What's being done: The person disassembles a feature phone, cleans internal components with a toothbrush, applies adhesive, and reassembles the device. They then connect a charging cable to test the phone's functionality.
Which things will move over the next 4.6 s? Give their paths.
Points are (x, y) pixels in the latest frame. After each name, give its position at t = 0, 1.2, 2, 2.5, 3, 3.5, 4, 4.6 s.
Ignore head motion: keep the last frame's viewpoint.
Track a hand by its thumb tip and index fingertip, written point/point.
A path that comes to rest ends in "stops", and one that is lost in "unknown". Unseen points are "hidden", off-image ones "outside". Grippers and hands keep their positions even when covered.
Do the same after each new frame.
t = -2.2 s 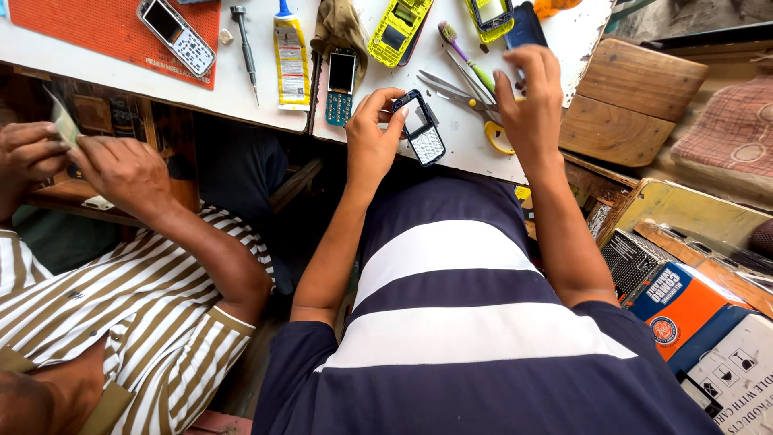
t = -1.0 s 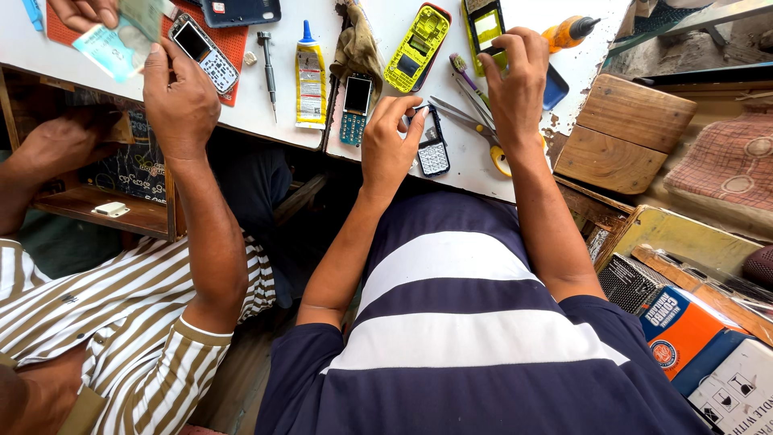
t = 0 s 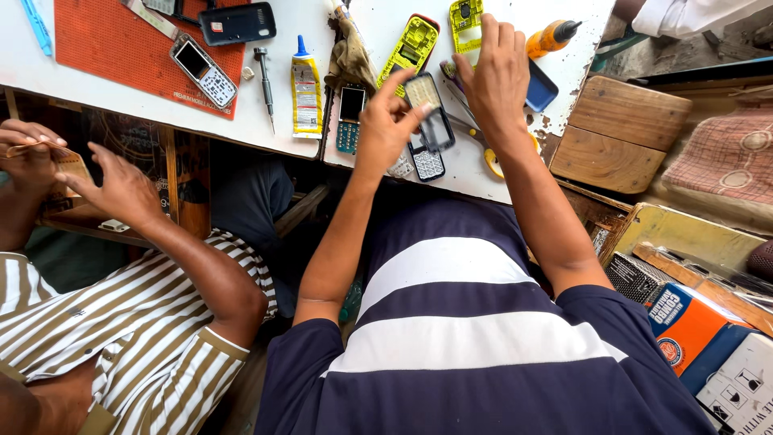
black phone front cover with beige keypad: (428, 111) (475, 77) stops
yellow phone inner frame: (467, 24) (433, 164) (402, 200) (412, 203) (410, 205) (409, 205) (418, 199) (425, 200)
metal tweezers: hidden (468, 113) (521, 153) (494, 188) (491, 199) (495, 185) (508, 181) (523, 184)
small black phone speaker: hidden (424, 138) (421, 173) (429, 176) (428, 176) (430, 173) (431, 169) (440, 174)
left hand: (428, 107)/(412, 71) (446, 152)/(439, 114) (434, 195)/(435, 153) (442, 198)/(445, 156) (442, 199)/(446, 154) (441, 198)/(443, 151) (435, 189)/(429, 176) (439, 191)/(432, 186)
right hand: (460, 59)/(487, 18) (486, 144)/(486, 128) (498, 162)/(498, 151) (469, 193)/(486, 178) (468, 198)/(481, 186) (474, 188)/(491, 176) (489, 179)/(508, 170) (498, 184)/(520, 172)

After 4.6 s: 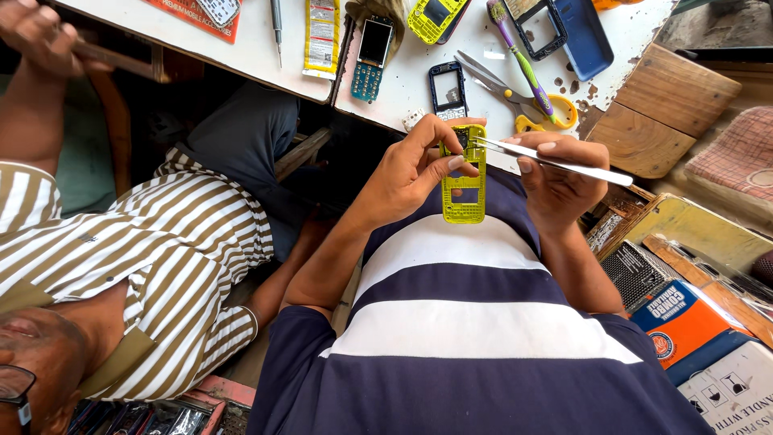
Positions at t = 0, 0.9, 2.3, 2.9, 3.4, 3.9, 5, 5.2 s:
yellow phone inner frame: (464, 174) (468, 174) (463, 183) (465, 191) (466, 190) (465, 195) stops
metal tweezers: (553, 161) (549, 173) (527, 183) (552, 158) (546, 182) (552, 164) (496, 189) (501, 182)
small black phone speaker: (461, 139) (466, 142) (465, 153) (464, 162) (467, 160) (465, 165) (471, 166) (475, 173)
left hand: (458, 159)/(451, 152) (460, 164)/(455, 154) (458, 176)/(454, 169) (452, 184)/(449, 172) (455, 183)/(452, 173) (453, 187)/(451, 178) (460, 188)/(457, 179) (460, 185)/(458, 178)
right hand: (525, 157)/(552, 146) (517, 166)/(544, 154) (497, 170)/(512, 162) (528, 161)/(550, 147) (514, 176)/(533, 164) (527, 167)/(547, 152) (476, 179)/(488, 164) (480, 180)/(495, 171)

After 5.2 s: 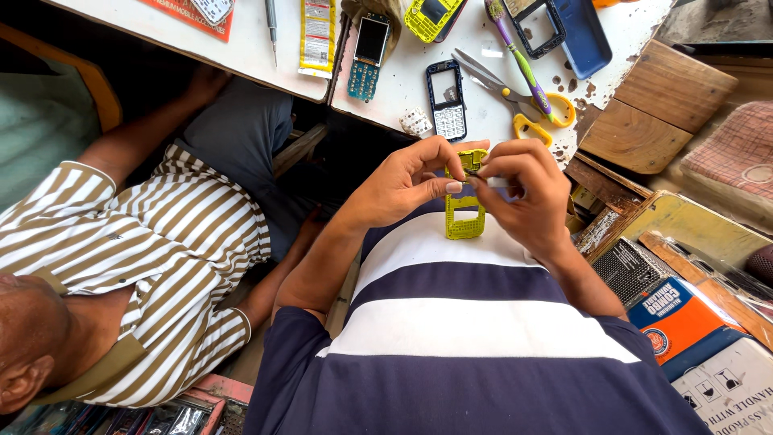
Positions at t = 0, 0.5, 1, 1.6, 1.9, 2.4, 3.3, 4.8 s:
yellow phone inner frame: (466, 196) (533, 27) (552, 2) (551, 9) stops
yellow phone inner frame: (432, 12) (432, 12) (432, 12) (432, 12) (432, 12) outside (480, 74) (467, 75)
metal tweezers: (498, 182) (625, 128) (617, 126) (532, 105) (534, 100) (556, 97) (520, 50) (516, 69)
small black phone speaker: (471, 173) (569, 134) (570, 127) (496, 108) (498, 104) (513, 101) (495, 58) (488, 58)
left hand: (457, 185)/(455, 178) outside outside (408, 110)/(406, 103) (410, 27)/(414, 17) (454, 17)/outside (468, 106)/(453, 62) (461, 103)/(444, 63)
right hand: (477, 180)/(491, 171) (572, 138)/(590, 135) (573, 131)/(587, 130) (499, 114)/(504, 103) (500, 109)/(507, 99) (519, 105)/(527, 95) (504, 53)/(511, 51) (498, 64)/(506, 55)

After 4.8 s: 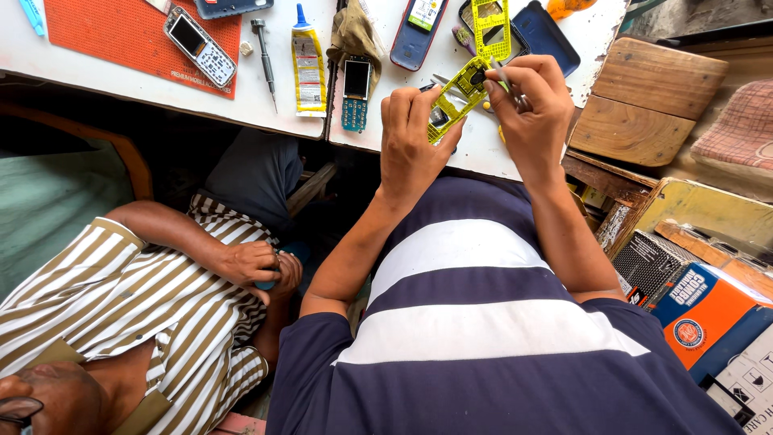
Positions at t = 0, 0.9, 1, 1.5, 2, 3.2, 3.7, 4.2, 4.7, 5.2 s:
yellow phone inner frame: (457, 98) (467, 189) (466, 192) (458, 194) (449, 197) (451, 200) (450, 200) (451, 199) (447, 201) (416, 173)
metal tweezers: (507, 83) (514, 130) (518, 135) (547, 160) (543, 195) (528, 190) (527, 188) (523, 201) (555, 187) (483, 166)
small black phone speaker: (478, 77) (474, 158) (471, 162) (456, 169) (447, 172) (453, 176) (452, 177) (452, 176) (447, 178) hidden
left hand: (460, 121)/(437, 89) (468, 154)/(478, 144) (463, 158)/(472, 149) (447, 166)/(456, 154) (440, 167)/(447, 158) (445, 170)/(451, 157) (448, 174)/(451, 160) (448, 175)/(450, 161) (447, 184)/(448, 165) (411, 141)/(422, 126)
right hand: (489, 81)/(495, 73) (485, 157)/(484, 146) (489, 161)/(487, 151) (538, 170)/(509, 172) (508, 195)/(510, 181) (491, 189)/(494, 171) (488, 185)/(491, 172) (489, 193)/(491, 183) (526, 181)/(524, 170) (457, 164)/(461, 154)

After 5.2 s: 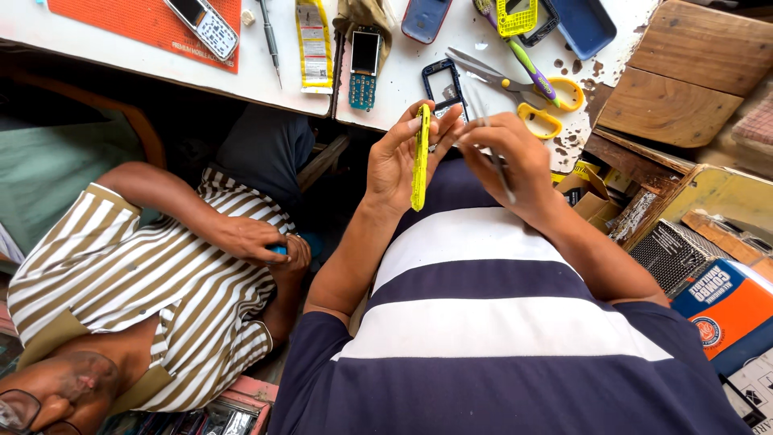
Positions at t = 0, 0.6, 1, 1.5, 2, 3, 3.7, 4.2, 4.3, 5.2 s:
yellow phone inner frame: (420, 157) (438, 143) (452, 138) (438, 160) (441, 162) (439, 164) (404, 167) (469, 110) (495, 107) (574, 119)
metal tweezers: (493, 151) (467, 138) (479, 143) (476, 153) (460, 153) (503, 133) (416, 41) (527, 108) (548, 112) hidden
small black phone speaker: hidden hidden hidden (431, 131) (437, 129) (435, 134) (391, 141) (465, 74) (495, 68) (601, 85)
left hand: (417, 122)/(429, 105) (422, 108)/(433, 88) (423, 107)/(430, 87) (426, 137)/(435, 114) (427, 135)/(438, 114) (433, 152)/(434, 119) (394, 157)/(392, 124) (460, 106)/(461, 53) (487, 108)/(495, 39) (591, 103)/(617, 69)
right hand: (465, 148)/(469, 138) (449, 150)/(451, 139) (454, 146)/(462, 131) (455, 156)/(456, 151) (443, 157)/(435, 151) (471, 126)/(483, 121) (382, 36)/(381, 23) (496, 122)/(507, 100) (512, 128)/(531, 102) outside

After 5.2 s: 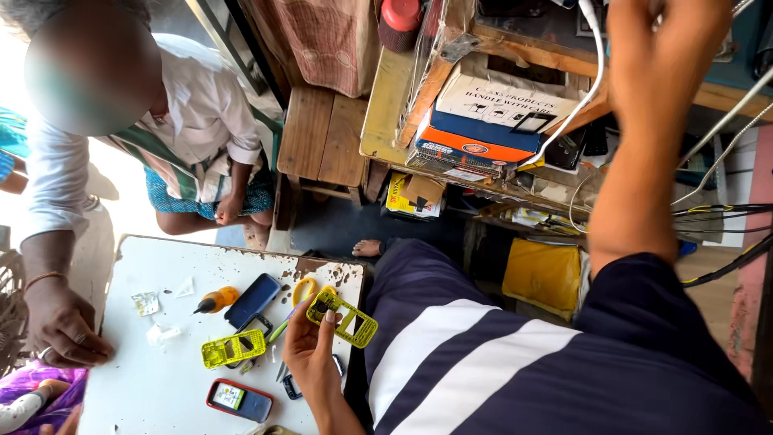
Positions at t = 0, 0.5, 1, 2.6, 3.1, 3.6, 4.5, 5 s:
yellow phone inner frame: (342, 319) (347, 334) (348, 335) (345, 343) (350, 341) (349, 343) (353, 288) (355, 292)
small black phone speaker: (320, 307) (324, 317) (327, 317) (325, 323) (330, 322) (330, 321) hidden hidden
blue and black feature phone: hidden hidden hidden hidden (626, 61) (638, 82) (368, 249) (366, 251)
white charging cable: (589, 94) (589, 94) (589, 94) hidden (648, 136) (665, 151) (491, 238) (495, 248)
left hand: (331, 313)/(312, 296) (332, 322)/(318, 305) (335, 322)/(323, 304) (331, 328)/(320, 311) (337, 326)/(325, 309) (338, 327)/(320, 305) (354, 259)/(353, 252) (353, 264)/(352, 253)
right hand: (618, 21)/(610, 27) (622, 40)/(627, 40) (623, 56)/(633, 51) unknown

